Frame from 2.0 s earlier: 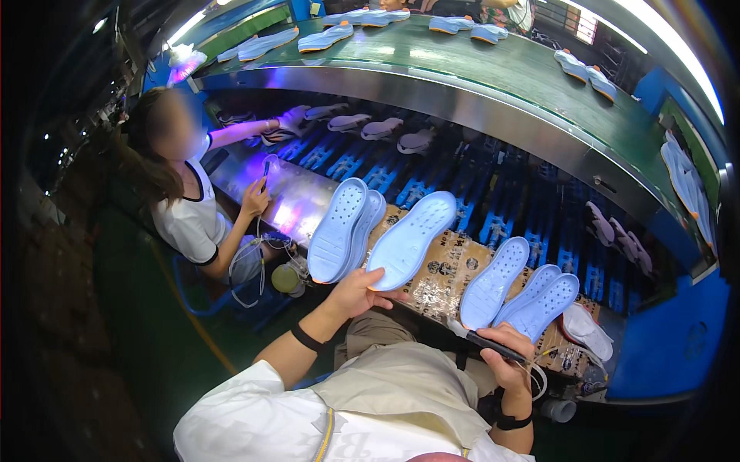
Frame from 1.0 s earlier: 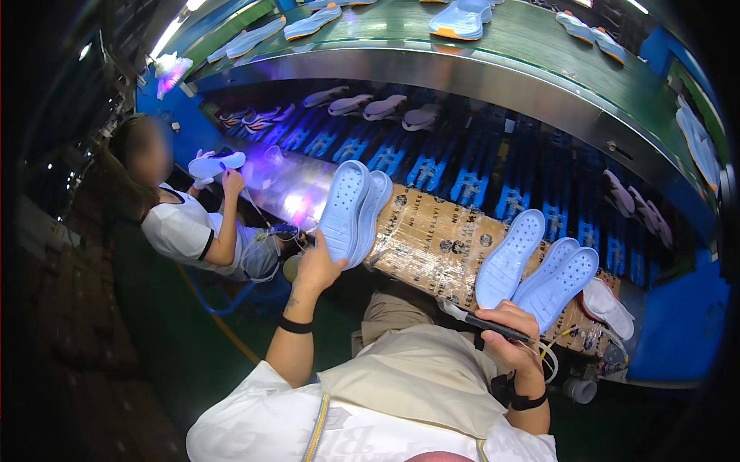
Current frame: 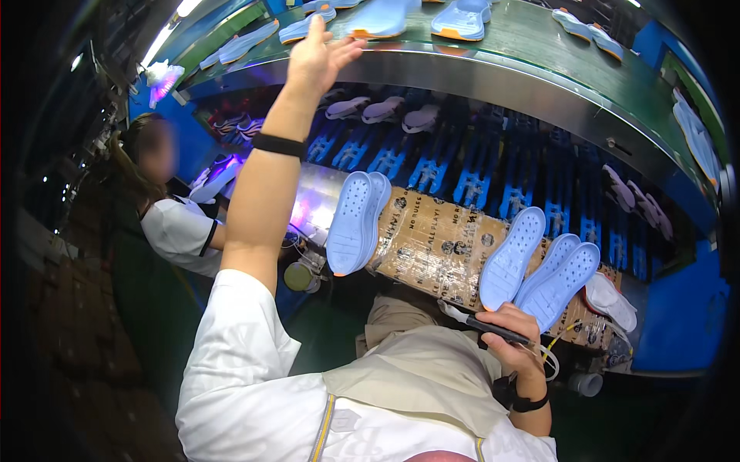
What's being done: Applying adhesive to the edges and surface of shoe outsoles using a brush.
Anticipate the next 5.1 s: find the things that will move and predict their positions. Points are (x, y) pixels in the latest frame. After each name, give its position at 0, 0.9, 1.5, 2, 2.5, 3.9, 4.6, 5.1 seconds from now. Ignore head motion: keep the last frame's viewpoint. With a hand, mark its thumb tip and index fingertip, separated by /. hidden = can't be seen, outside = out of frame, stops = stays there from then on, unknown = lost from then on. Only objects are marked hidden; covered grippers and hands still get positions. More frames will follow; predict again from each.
black adhesive brush with tube: (490, 328) (487, 324) (491, 322) (498, 312) (492, 317) (504, 312) (513, 295) (522, 275)
light blue shoe outsole: (350, 223) (337, 183) (362, 19) stops
light blue shoe outsole: (373, 217) (373, 217) (373, 217) (373, 217) hidden (297, 17) (323, 27) (323, 27)
light blue shoe outsole: (301, 27) (301, 27) (319, 17) (311, 23) (369, 159) (414, 226) (425, 227) (412, 234)
left hand: (317, 19)/(340, 31) (303, 205)/(315, 201) (310, 17)/(297, 22) (310, 41)/(287, 37) (375, 228)/(353, 216) (295, 37)/(275, 16) (439, 245)/(407, 209) (411, 238)/(436, 218)
right hand: (481, 337)/(481, 317) (477, 333)/(477, 313) (482, 332)/(483, 311) (490, 323)/(493, 302) (479, 326)/(482, 303) (492, 320)/(496, 299) (504, 300)/(507, 284) (521, 276)/(519, 263)

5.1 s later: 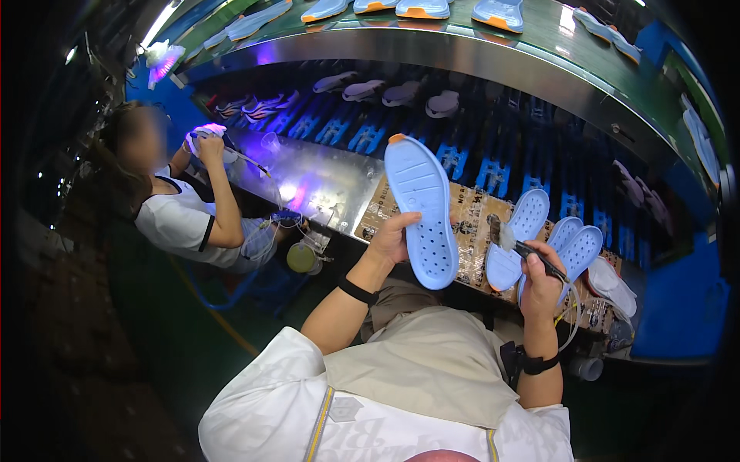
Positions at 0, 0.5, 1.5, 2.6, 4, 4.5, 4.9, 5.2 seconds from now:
black adhesive brush with tube: (531, 254) (490, 212) (473, 233) (464, 272) (492, 274) (488, 274) (520, 239) (489, 241)
light blue shoe outsole: (423, 210) (446, 233) (464, 240) (441, 188) (502, 201) (474, 195) (412, 214) (428, 255)
left hand: (420, 216)/(444, 197) (397, 202)/(455, 200) (418, 209)/(464, 206) (378, 151)/(450, 156) (533, 157)/(514, 178) (487, 147)/(481, 184) (351, 186)/(408, 193) (399, 243)/(439, 256)
right hand: (530, 255)/(527, 243) (484, 212)/(481, 201) (473, 235)/(465, 218) (461, 277)/(451, 260) (486, 284)/(470, 266) (486, 275)/(473, 258) (517, 243)/(514, 229) (483, 240)/(479, 234)

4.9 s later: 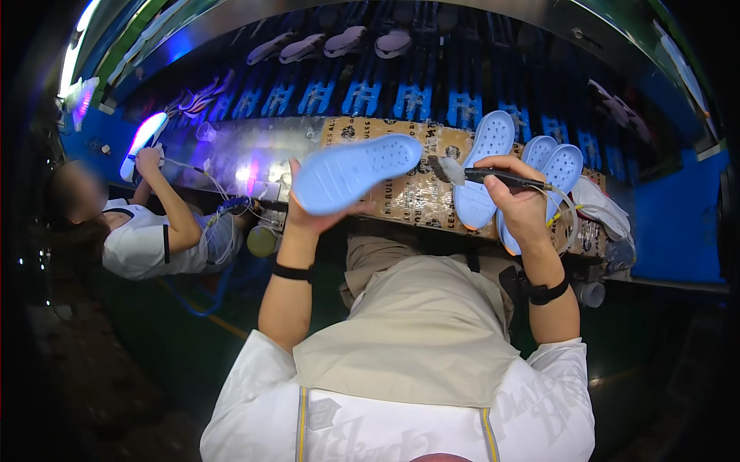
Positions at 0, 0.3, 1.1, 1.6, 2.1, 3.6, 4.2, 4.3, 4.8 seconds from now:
black adhesive brush with tube: (488, 176) (454, 180) (463, 143) (428, 195) (422, 200) (446, 252) (458, 232) (449, 247) (479, 245)
light blue shoe outsole: (354, 172) (388, 208) (413, 183) (406, 173) (393, 153) (454, 135) (424, 136) (399, 141) (285, 156)
left hand: (287, 156)/(352, 145) (356, 201)/(403, 203) (377, 182)/(438, 178) (364, 179)/(417, 164) (352, 162)/(404, 142) (394, 105)/(434, 118) (374, 111)/(423, 128) (348, 124)/(407, 134) (278, 154)/(266, 156)
right hand: (485, 180)/(479, 165) (446, 180)/(441, 174) (452, 142)/(455, 123) (415, 185)/(406, 168) (409, 206)/(397, 187) (441, 265)/(419, 244) (445, 249)/(432, 230) (444, 267)/(432, 243) (467, 256)/(463, 229)

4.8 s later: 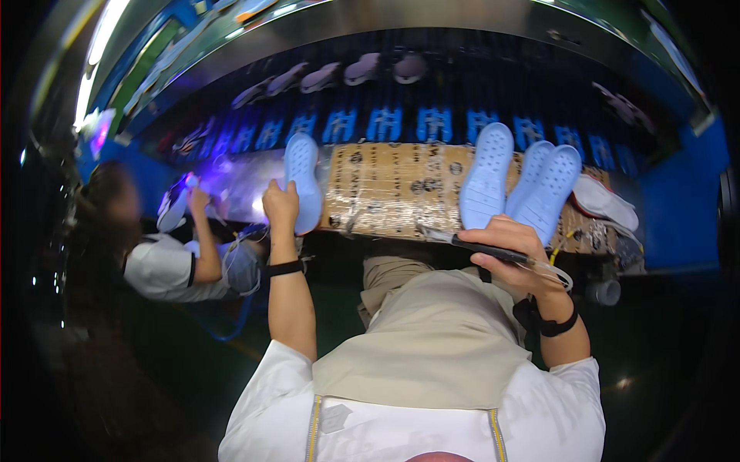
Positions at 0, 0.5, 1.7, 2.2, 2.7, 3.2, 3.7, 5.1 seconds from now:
black adhesive brush with tube: (483, 247) (583, 213) (485, 187) (513, 189) (524, 186) (519, 193) (524, 190) (517, 186)
light blue shoe outsole: (486, 176) (495, 176) (291, 184) stops
light blue shoe outsole: (548, 194) (548, 194) (453, 184) (449, 168) (426, 149) (288, 146) (272, 180) (277, 189)
light blue shoe outsole: (527, 178) (527, 178) (452, 205) (446, 192) (440, 178) (440, 178) (440, 178) (394, 184)
left hand: (294, 181)/(283, 183) (507, 188)/(476, 157) (291, 175)/(280, 177) (455, 216)/(424, 172) (421, 200)/(405, 170) (307, 194)/(281, 171) (295, 201)/(262, 186) (351, 204)/(367, 195)
right hand: (472, 259)/(466, 234) (568, 211)/(584, 188) (473, 204)/(487, 160) (499, 191)/(516, 161) (514, 187)/(528, 161) (509, 201)/(519, 173) (513, 195)/(524, 169) (510, 195)/(518, 167)

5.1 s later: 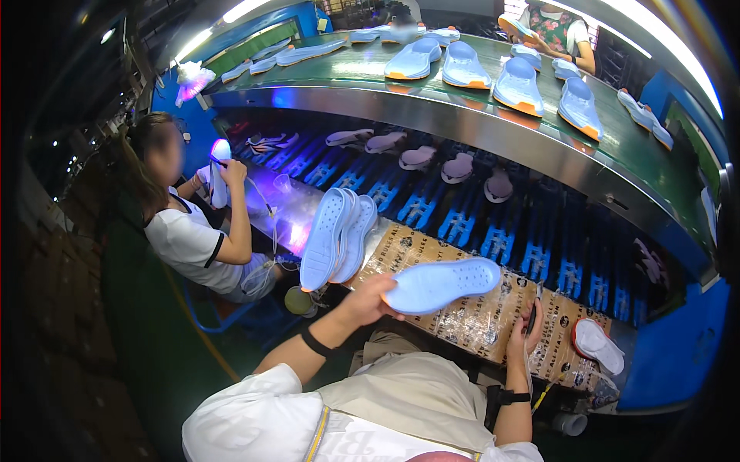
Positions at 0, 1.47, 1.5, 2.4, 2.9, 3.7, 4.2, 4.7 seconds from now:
black adhesive brush with tube: (532, 315) (535, 307) (535, 307) (548, 311) (539, 307) (510, 328) stops
light blue shoe outsole: (441, 285) (351, 52) stops
left hand: (393, 284)/(409, 282) (339, 67)/(313, 65) (339, 66)/(313, 65) (375, 367)/(371, 358) (323, 418)/(315, 416) (341, 454)/(345, 460) (308, 396)/(297, 387) (328, 409)/(326, 405)
right hand: (523, 320)/(538, 299) (521, 326)/(536, 305) (522, 326)/(537, 305) (518, 317)/(524, 303) (533, 307)/(528, 298) (495, 324)/(491, 322) (471, 330)/(464, 327) (475, 323)/(471, 323)

